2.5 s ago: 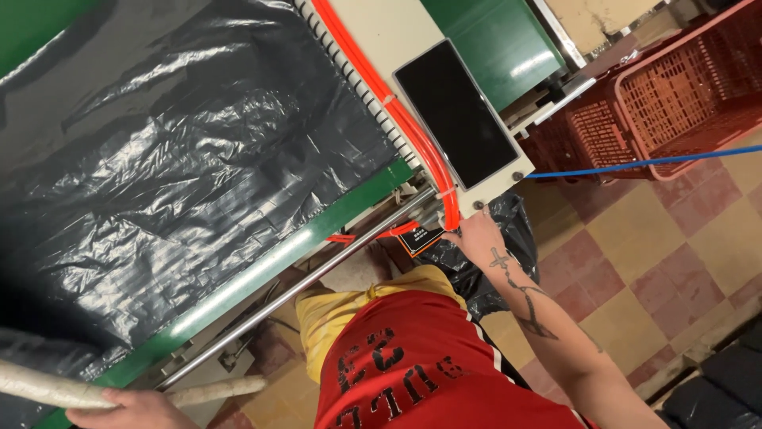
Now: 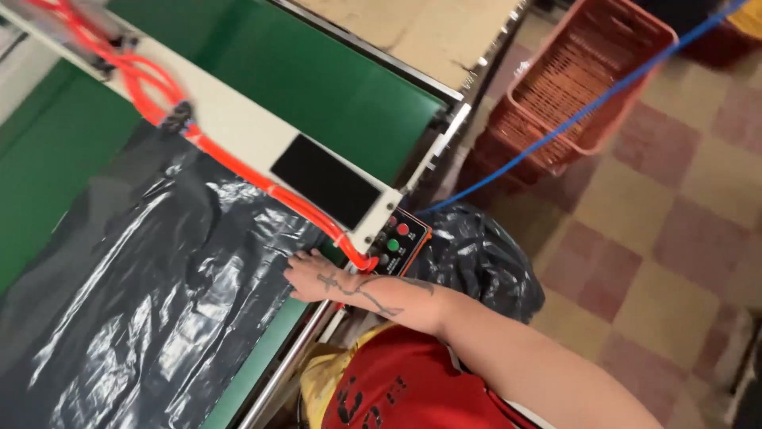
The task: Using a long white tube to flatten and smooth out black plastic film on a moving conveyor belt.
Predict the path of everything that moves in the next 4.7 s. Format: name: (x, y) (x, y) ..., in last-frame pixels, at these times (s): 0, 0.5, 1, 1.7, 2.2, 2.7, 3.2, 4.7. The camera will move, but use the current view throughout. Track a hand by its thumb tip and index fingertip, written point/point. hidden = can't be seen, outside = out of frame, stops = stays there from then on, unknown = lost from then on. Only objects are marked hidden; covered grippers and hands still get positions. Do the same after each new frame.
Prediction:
long white tube: hidden hidden hidden outside outside (151, 424) (235, 312) outside
right hand: (291, 295)/(293, 278) (298, 307)/(308, 296) (294, 305)/(303, 295) (294, 307)/(303, 292) (291, 307)/(282, 282) (277, 314)/(276, 298) (278, 298)/(270, 275) (271, 295)/(274, 269)

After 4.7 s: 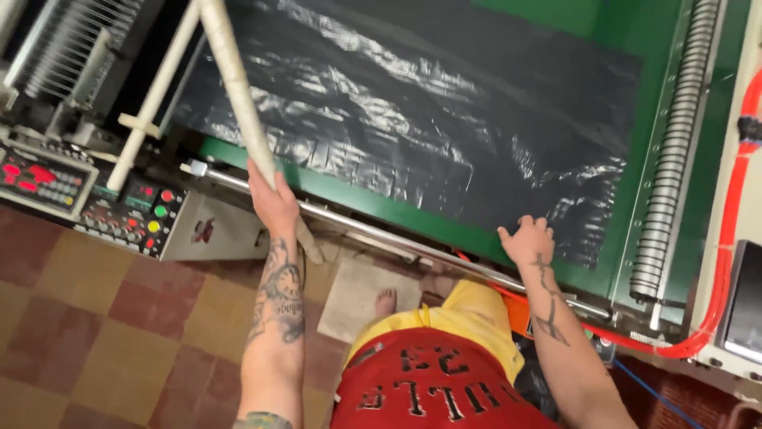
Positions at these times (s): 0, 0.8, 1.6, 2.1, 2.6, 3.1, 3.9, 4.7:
long white tube: (254, 133) (485, 209) (247, 125) (311, 149) (477, 215) (451, 187) (355, 152) (445, 173)
left hand: (279, 176)/(250, 164) (468, 244)/(466, 215) (277, 170)/(248, 155) (322, 186)/(300, 166) (459, 246)/(459, 216) (427, 229)/(425, 200) (359, 200)/(342, 179) (423, 226)/(415, 199)
right hand: (502, 234)/(522, 228) (509, 254)/(515, 250) (500, 252)/(517, 239) (500, 251)/(513, 240) (509, 248)/(514, 249) (510, 250)/(520, 244) (498, 251)/(512, 242) (501, 251)/(516, 239)

